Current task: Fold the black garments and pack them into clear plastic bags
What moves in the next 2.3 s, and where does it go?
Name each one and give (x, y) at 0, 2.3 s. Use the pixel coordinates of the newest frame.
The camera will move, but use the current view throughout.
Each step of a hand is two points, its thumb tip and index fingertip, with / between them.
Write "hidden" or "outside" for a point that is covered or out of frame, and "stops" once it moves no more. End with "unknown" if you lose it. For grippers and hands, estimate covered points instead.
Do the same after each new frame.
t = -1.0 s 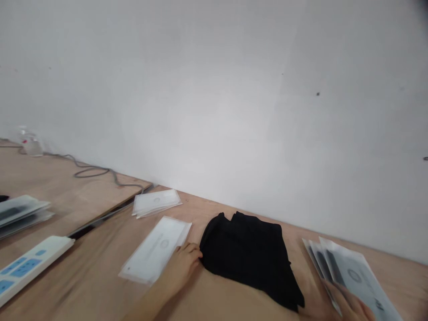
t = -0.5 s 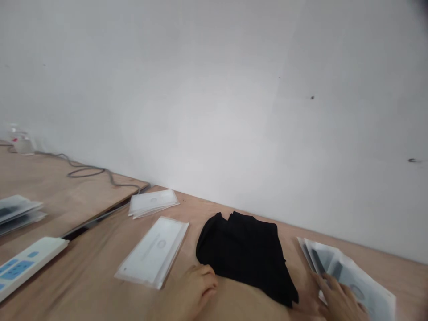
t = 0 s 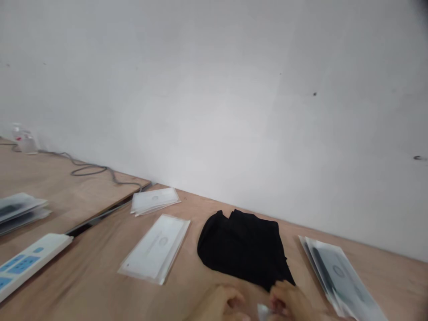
black garment: (243, 251) (243, 281)
left hand: (239, 315)/(242, 310) (209, 230)/(205, 230)
right hand: (277, 315)/(278, 316) (296, 263)/(293, 260)

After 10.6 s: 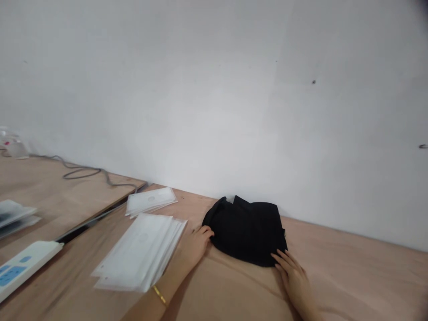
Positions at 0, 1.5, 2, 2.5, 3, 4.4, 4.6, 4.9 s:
black garment: (246, 237) (234, 305) (231, 303) (238, 298) (240, 294) (238, 310) (238, 311) (243, 299)
left hand: (208, 237)/(216, 236) (199, 294)/(204, 299) (213, 287)/(216, 263) (228, 248)/(227, 242) (223, 251)/(228, 250) (240, 283)/(240, 265) (234, 283)/(234, 266) (229, 259)/(229, 249)

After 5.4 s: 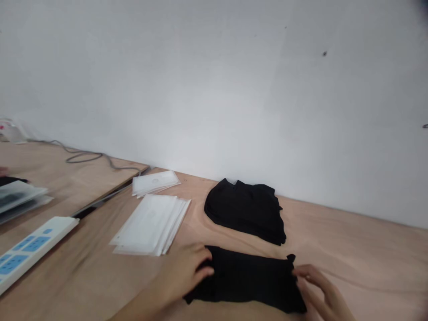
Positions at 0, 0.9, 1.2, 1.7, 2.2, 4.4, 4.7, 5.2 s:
black garment: (246, 277) (248, 252) (256, 255) (258, 253) (262, 256) (255, 260) (246, 257) (250, 250)
right hand: (295, 286)/(288, 275) (220, 265)/(224, 236) (220, 271)/(224, 244) (258, 243)/(257, 238) (237, 224)/(238, 228) (282, 254)/(253, 247) (254, 247)/(249, 239) (256, 242)/(248, 235)

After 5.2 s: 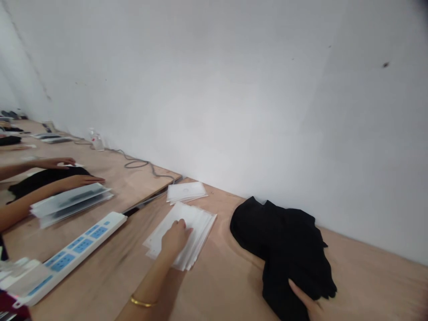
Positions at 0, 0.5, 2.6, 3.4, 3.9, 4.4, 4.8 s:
black garment: (286, 290) (272, 298) (249, 283) (243, 276) (299, 282) outside outside
clear plastic bag with logo: (173, 232) (232, 263) (249, 275) (240, 269) (299, 272) outside outside
black garment: (281, 237) (281, 237) (281, 237) (281, 237) (281, 237) (281, 237) (290, 235)
left hand: (188, 228)/(187, 228) (247, 267)/(250, 274) (210, 281)/(218, 292) (256, 290)/(252, 254) (239, 263)/(243, 243) (244, 238)/(249, 239) (251, 232)/(252, 234)
right hand: (296, 283)/(283, 269) (275, 285)/(268, 275) (304, 296)/(307, 299) (250, 292)/(248, 264) (334, 300)/(321, 295) outside (321, 267)/(314, 267)

